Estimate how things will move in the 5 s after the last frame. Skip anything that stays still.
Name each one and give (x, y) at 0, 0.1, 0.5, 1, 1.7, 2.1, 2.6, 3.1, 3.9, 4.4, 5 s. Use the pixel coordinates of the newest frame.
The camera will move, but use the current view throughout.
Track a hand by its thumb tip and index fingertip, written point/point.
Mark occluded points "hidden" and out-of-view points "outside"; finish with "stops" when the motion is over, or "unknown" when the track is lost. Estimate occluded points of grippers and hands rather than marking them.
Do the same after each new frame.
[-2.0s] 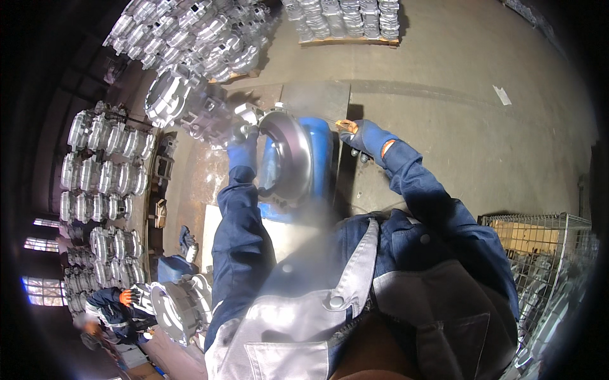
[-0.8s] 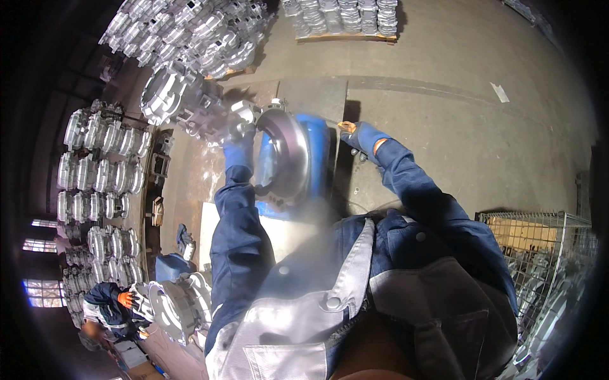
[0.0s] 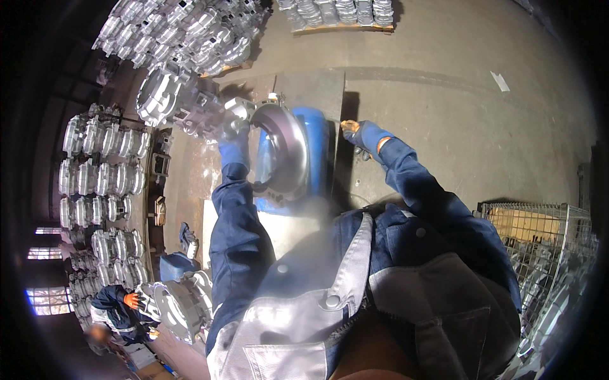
long thin tool with orange handle: (346, 124) (343, 128) (347, 127) (344, 131) (345, 135) (360, 170) (366, 186) (369, 187) (371, 181) (348, 171) (346, 164)
left hand: (244, 124)/(236, 118) (243, 124)/(236, 118) (244, 124)/(235, 119) (244, 123)/(235, 118) (240, 122)/(232, 118) (239, 120)/(229, 113) (239, 119)/(231, 114) (240, 119)/(232, 114) (234, 120)/(237, 115) stops
right hand: (337, 128)/(340, 130) (337, 128)/(339, 132) (338, 131)/(340, 132) (338, 135)/(339, 133) (340, 141)/(342, 139) (358, 178)/(361, 175) (375, 200)/(368, 195) (371, 196)/(364, 193) (375, 193)/(367, 184) (357, 182)/(354, 175) (352, 175)/(349, 164)

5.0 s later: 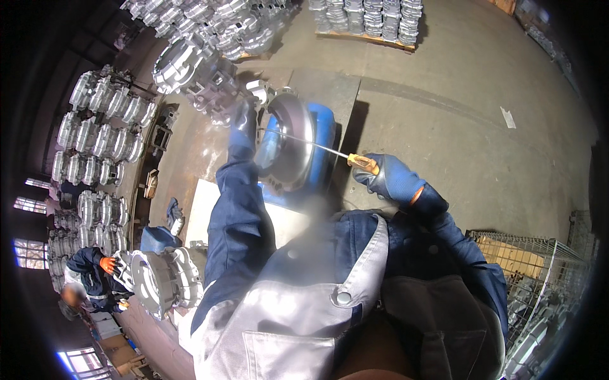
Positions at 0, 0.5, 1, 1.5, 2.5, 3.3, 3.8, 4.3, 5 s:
long thin tool with orange handle: (353, 160) (362, 136) (357, 135) (352, 136) (361, 120) (354, 119) (359, 120) (354, 118) (361, 120)
left hand: (249, 104)/(255, 101) (251, 106)/(252, 101) (252, 108)/(251, 102) (251, 106)/(248, 102) (264, 108)/(258, 104) stops
right hand: (358, 171)/(355, 161) (356, 155)/(358, 149) (356, 150)/(357, 145) (349, 150)/(351, 145) (353, 131)/(353, 126) (350, 126)/(352, 124) (353, 122)/(355, 130) (350, 124)/(354, 128) (349, 126)/(353, 126)

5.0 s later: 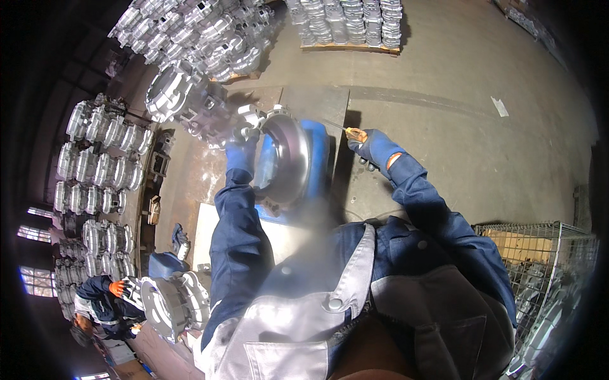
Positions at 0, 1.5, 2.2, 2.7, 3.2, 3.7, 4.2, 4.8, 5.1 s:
long thin tool with orange handle: (351, 132) (354, 148) (356, 149) (353, 151) (351, 151) (362, 196) (365, 145) (350, 132) (347, 132)
right hand: (340, 139)/(344, 139) (349, 152)/(352, 152) (350, 155)/(352, 154) (348, 158)/(350, 158) (345, 157)/(349, 162) (364, 205)/(363, 199) (360, 151)/(362, 159) (345, 141)/(343, 136) (343, 142)/(341, 138)

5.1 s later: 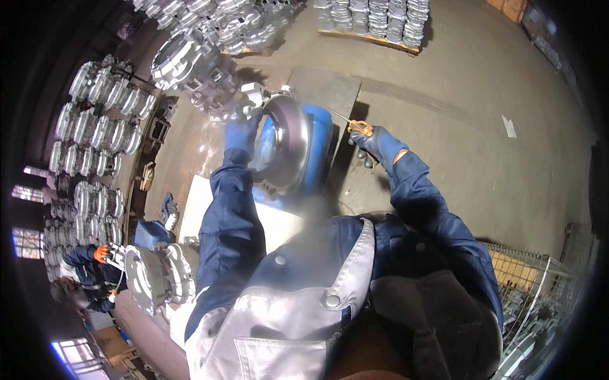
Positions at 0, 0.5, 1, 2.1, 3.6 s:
long thin tool with orange handle: (354, 124) (371, 153) (399, 168) (289, 137) (313, 145)
ring-shaped cast aluminum housing: (279, 140) (283, 147) (265, 154) (204, 194) (205, 147)
left hand: (256, 120)/(259, 106) (246, 116)/(241, 108) (218, 140)/(222, 134) (204, 179)/(205, 178) (240, 237)/(234, 239)
right hand: (348, 134)/(347, 130) (368, 161)/(370, 155) (401, 175)/(398, 176) (288, 141)/(293, 138) (317, 159)/(313, 146)

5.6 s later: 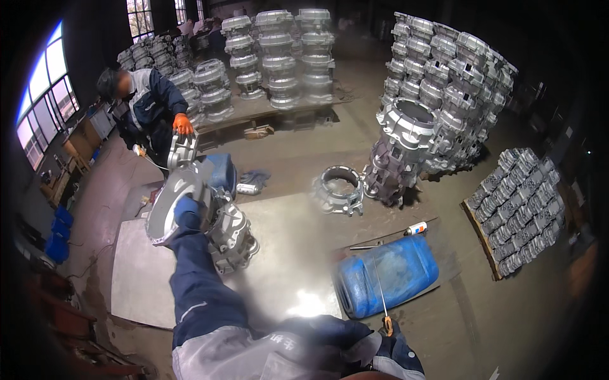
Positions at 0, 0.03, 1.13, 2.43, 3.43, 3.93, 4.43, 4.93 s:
long thin tool with orange handle: (387, 320) (388, 319) (409, 375) (438, 323) (413, 363) (413, 369) (405, 368) (400, 363)
ring-shaped cast aluminum housing: (181, 202) (181, 203) (423, 238) (386, 283) (391, 272) (396, 279) (397, 281) (401, 282)
left hand: (203, 204)/(195, 202) (194, 202)/(187, 200) (410, 220)/(406, 214) (369, 292)/(372, 280) (384, 275)/(384, 273) (389, 302)/(381, 288) (406, 305)/(390, 292) (402, 298)/(398, 285)
right hand: (381, 321)/(385, 309) (381, 322)/(386, 310) outside/(409, 374) (432, 328)/(436, 333) (411, 367)/(407, 372) (410, 374)/(402, 378) (398, 372)/(401, 375) (393, 368)/(393, 369)

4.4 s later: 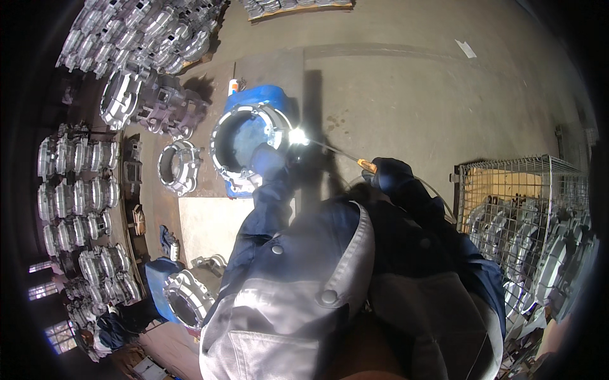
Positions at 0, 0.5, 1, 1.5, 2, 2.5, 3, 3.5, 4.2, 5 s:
long thin tool with orange handle: (363, 163) (355, 165) (350, 154) (349, 153) (354, 165) (345, 152) (356, 161) (353, 163) (364, 164) (349, 169)
left hand: (288, 139)/(270, 150) (270, 147)/(258, 146) (259, 165)/(253, 163) (259, 164)/(254, 163) (260, 166)/(254, 163) (264, 154)/(258, 157) (245, 145)/(246, 143) (255, 166)/(247, 165) (264, 140)/(257, 147) (243, 196)/(235, 196)
right hand: (362, 175)/(372, 170) (357, 177)/(362, 174) (344, 165)/(342, 162) (345, 163)/(343, 162) (351, 174)/(347, 176) (350, 166)/(358, 160) (353, 170)/(351, 171) (352, 171)/(347, 172) (366, 172)/(362, 166) (347, 178)/(344, 176)

